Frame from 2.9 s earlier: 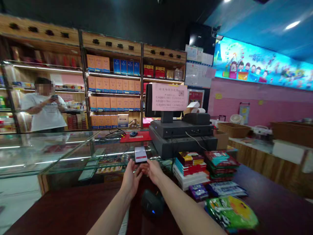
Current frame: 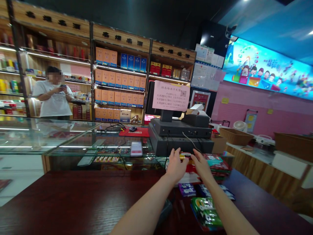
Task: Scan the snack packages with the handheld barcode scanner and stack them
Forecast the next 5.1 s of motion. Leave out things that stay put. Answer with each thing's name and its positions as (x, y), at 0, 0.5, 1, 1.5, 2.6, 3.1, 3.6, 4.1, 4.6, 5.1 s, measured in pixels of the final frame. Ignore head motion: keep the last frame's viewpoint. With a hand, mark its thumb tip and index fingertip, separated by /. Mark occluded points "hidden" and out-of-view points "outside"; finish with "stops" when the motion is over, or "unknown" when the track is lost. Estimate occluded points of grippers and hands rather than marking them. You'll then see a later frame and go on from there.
red and yellow chocolate bar: (184, 156) (185, 156) (185, 157) (187, 160) (136, 173) (130, 180) (133, 184) (133, 183) (135, 183) (133, 187)
right hand: (192, 154)/(192, 149) (192, 156)/(192, 153) (192, 157)/(194, 151) (194, 163)/(196, 156) (146, 182)/(148, 167) (144, 186)/(144, 173) (146, 187)/(147, 174) (148, 187)/(147, 178) (151, 180)/(150, 180) (147, 181)/(148, 182)

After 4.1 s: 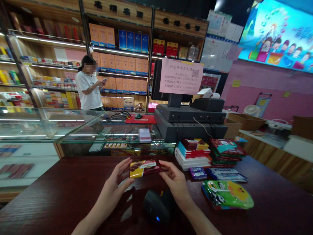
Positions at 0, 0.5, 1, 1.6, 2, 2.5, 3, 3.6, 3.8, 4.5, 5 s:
black handheld barcode scanner: (159, 206) (159, 206) (159, 206) (159, 206) (161, 204) (151, 200) (152, 180) (152, 182) (148, 198) (144, 209) (145, 207)
red and yellow chocolate bar: (145, 168) (147, 168) (145, 172) (139, 169) (130, 163) (126, 161) (127, 162) (126, 161) (126, 161) (115, 169) (124, 172)
left hand: (133, 178)/(129, 161) (135, 174)/(127, 158) (136, 183)/(132, 158) (130, 180)/(129, 162) (123, 175)/(120, 159) (119, 172)/(116, 157) (120, 172)/(117, 156) (119, 172)/(117, 156) (119, 172)/(116, 156) (106, 179)/(108, 163) (110, 181)/(116, 166)
right hand: (161, 172)/(159, 163) (163, 166)/(162, 165) (160, 166)/(160, 167) (162, 175)/(157, 159) (181, 205)/(161, 186) (165, 204)/(153, 189) (158, 192)/(155, 179) (158, 196)/(154, 183) (157, 207)/(149, 192) (155, 227)/(144, 201) (138, 168)/(136, 161)

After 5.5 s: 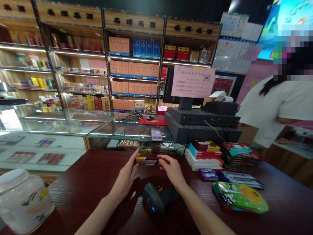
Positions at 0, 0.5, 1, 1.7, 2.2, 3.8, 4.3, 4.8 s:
red and yellow chocolate bar: (148, 159) (140, 159) (128, 158) (123, 167) (122, 172) stops
clear plastic jar with white lid: (26, 202) (26, 202) (26, 202) (26, 202) (26, 202) (85, 131) (109, 119) (109, 117)
left hand: (137, 164)/(138, 151) (128, 162)/(130, 158) (113, 160)/(116, 159) (110, 169)/(112, 164) (109, 176)/(116, 167) (94, 134)/(70, 120) (114, 122)/(102, 113) (112, 123)/(102, 118)
right hand: (159, 159)/(156, 156) (153, 161)/(150, 157) (142, 156)/(139, 152) (133, 162)/(134, 159) (133, 167)/(133, 164) (165, 164)/(161, 160) (173, 163)/(169, 159) (174, 160)/(170, 157)

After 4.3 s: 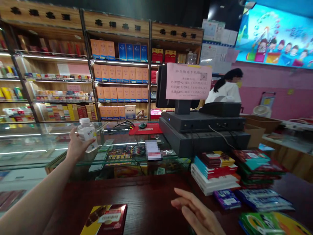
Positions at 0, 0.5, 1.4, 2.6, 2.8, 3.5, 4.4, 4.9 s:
red and yellow chocolate bar: (216, 159) (216, 159) (216, 159) (218, 157) (219, 160) (190, 176) (157, 194) (158, 198)
left hand: (94, 140)/(76, 129) (91, 141)/(76, 136) (146, 179)/(138, 165) (220, 175)/(212, 155) (220, 175)/(211, 156) (181, 191)/(174, 170) (145, 213)/(137, 182) (143, 218)/(142, 185)
right hand: (184, 207)/(176, 192) (185, 201)/(176, 188) (199, 195)/(191, 183) (232, 165)/(226, 151) (234, 166)/(228, 153) (217, 193)/(208, 172) (179, 208)/(174, 178) (181, 214)/(175, 180)

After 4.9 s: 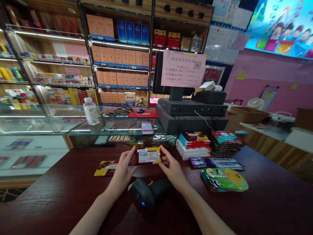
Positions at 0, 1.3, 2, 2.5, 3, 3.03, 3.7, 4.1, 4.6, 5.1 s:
black handheld barcode scanner: (149, 193) (149, 193) (148, 191) (150, 175) (151, 173) (151, 173) (150, 193) stops
red and yellow chocolate bar: (147, 156) (146, 160) (134, 152) (133, 150) (133, 150) (133, 150) (134, 150) (140, 153) (147, 159) (136, 156)
left hand: (136, 164)/(136, 146) (134, 170)/(138, 150) (126, 162)/(126, 146) (124, 161)/(124, 146) (124, 161)/(124, 145) (124, 160)/(124, 146) (126, 161)/(124, 146) (130, 163)/(130, 148) (134, 167)/(136, 149) (126, 161)/(128, 155)
right hand: (161, 164)/(161, 146) (161, 166)/(156, 149) (164, 196)/(147, 176) (159, 184)/(151, 168) (156, 185)/(153, 170) (156, 185)/(153, 171) (163, 200)/(151, 185) (161, 177)/(155, 167) (159, 158)/(157, 158) (149, 155)/(147, 152)

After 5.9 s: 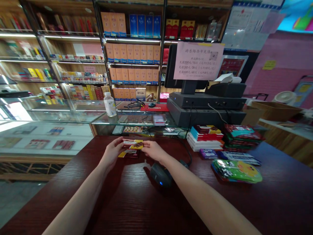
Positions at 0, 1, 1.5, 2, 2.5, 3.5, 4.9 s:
red and yellow chocolate bar: (133, 144) (127, 151) (128, 151) stops
left hand: (125, 143)/(125, 137) (118, 150)/(119, 143) (117, 151)/(119, 144) (118, 150)/(119, 144) (122, 145)/(120, 140) (186, 135)/(187, 130) (193, 140)/(192, 129)
right hand: (141, 150)/(137, 145) (137, 152)/(136, 151) (137, 151)/(137, 150) (139, 151)/(137, 151) (149, 147)/(147, 143) (214, 134)/(209, 128) (213, 136)/(210, 128)

